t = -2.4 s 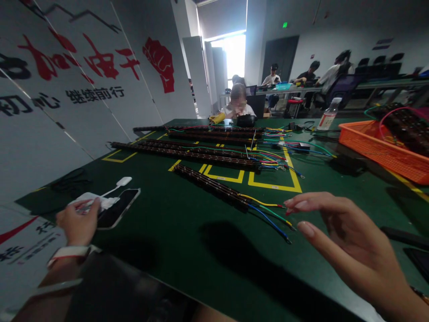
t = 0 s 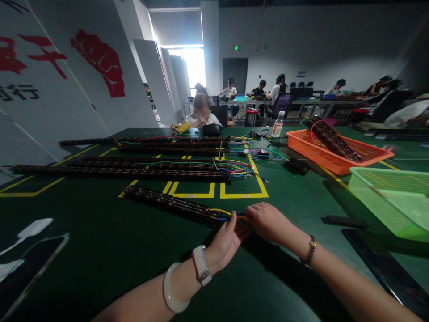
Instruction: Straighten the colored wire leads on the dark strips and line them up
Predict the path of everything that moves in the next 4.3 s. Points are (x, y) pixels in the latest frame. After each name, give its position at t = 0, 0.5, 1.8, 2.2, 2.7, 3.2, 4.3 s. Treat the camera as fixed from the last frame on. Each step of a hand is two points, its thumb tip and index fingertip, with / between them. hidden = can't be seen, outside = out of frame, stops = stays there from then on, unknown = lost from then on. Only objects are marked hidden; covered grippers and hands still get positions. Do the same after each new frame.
left hand: (237, 213)/(244, 216) (237, 214)/(246, 220) (235, 212)/(246, 217) (235, 212)/(248, 216) (235, 213)/(246, 218) (235, 212)/(247, 219) (251, 224)/(260, 242)
right hand: (247, 218)/(250, 220) (246, 205)/(245, 205) (257, 227)/(264, 231) (255, 223)/(263, 224) (253, 211)/(262, 214) (252, 209)/(260, 213) (252, 225)/(264, 236)

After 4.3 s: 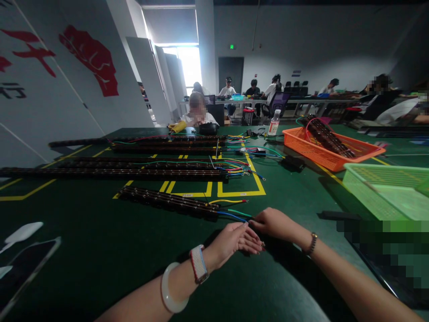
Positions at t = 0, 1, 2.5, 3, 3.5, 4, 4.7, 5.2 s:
short dark strip with yellow, green and blue leads: (170, 202) (167, 202) (175, 183) (175, 183) (174, 182) (174, 177) (174, 173) (176, 173)
long dark strip with yellow, red and blue leads: (142, 162) (142, 162) (145, 162) (144, 161) (144, 161) (149, 155) (151, 139) (144, 157)
left hand: (249, 221)/(257, 238) (261, 236)/(260, 259) (164, 180)/(153, 180) (162, 173)/(143, 179) (157, 168)/(151, 170) (160, 163)/(155, 166) (158, 161)/(154, 163) unknown
right hand: (250, 223)/(262, 233) (243, 207)/(241, 202) (225, 159)/(230, 163) (223, 160)/(229, 167) (224, 160)/(229, 167) (225, 156)/(230, 163) (216, 126)/(225, 137) (206, 157)/(215, 171)

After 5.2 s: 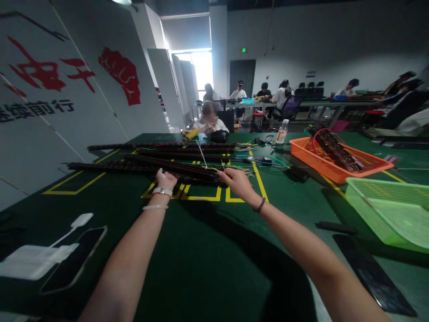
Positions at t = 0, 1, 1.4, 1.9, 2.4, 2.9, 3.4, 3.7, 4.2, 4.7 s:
long dark strip with yellow, red and blue leads: (169, 168) (152, 196) (155, 198) (157, 196) (159, 194) stops
right hand: (218, 173)/(224, 183) (232, 208)/(237, 217) (236, 216)/(240, 222) (242, 220)/(245, 224) (242, 223)/(242, 223) (246, 227)/(243, 222) (250, 237)/(251, 234) (253, 227)/(256, 229) (251, 206)/(252, 207) (261, 211)/(258, 212)

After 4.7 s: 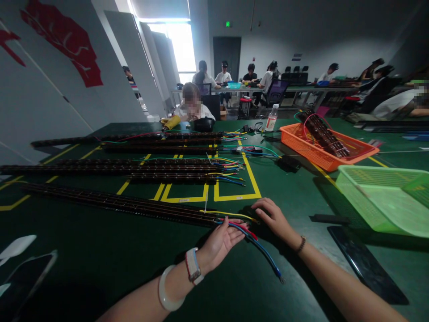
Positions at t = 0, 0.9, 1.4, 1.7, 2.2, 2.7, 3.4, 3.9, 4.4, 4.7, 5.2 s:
left hand: (228, 216)/(240, 221) (231, 218)/(241, 221) (233, 220)/(241, 224) (234, 220)/(243, 227) (234, 220)/(242, 226) (245, 231)/(251, 244) (245, 231)/(251, 242) (238, 223)/(250, 240) (234, 221)/(236, 223) (233, 221)/(234, 224) (235, 223)/(239, 226)
right hand: (256, 211)/(252, 211) (249, 219)/(256, 222) (251, 221)/(257, 223) (257, 224)/(268, 233) (255, 246)/(263, 253) (255, 241)/(263, 250) (242, 221)/(237, 213) (235, 224)/(239, 227) (236, 228)/(235, 226) (235, 238)/(230, 227) (246, 229)/(247, 228)

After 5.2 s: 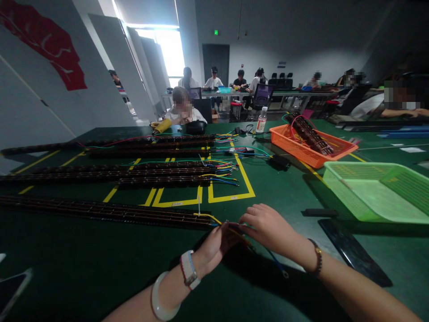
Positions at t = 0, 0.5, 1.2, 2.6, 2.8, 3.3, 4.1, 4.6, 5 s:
left hand: (231, 223)/(235, 225) (231, 224)/(235, 226) (230, 221)/(236, 228) (228, 218)/(235, 223) (227, 218)/(236, 223) (227, 218)/(235, 225) (226, 219)/(233, 228) (227, 218)/(234, 227) (234, 224)/(242, 241)
right hand: (242, 228)/(243, 227) (240, 243)/(240, 236) (243, 229)/(246, 232) (241, 206)/(238, 203) (239, 232)/(245, 227) (242, 220)/(247, 223) (240, 219)/(249, 223) (246, 252)/(251, 251) (252, 235)/(254, 241)

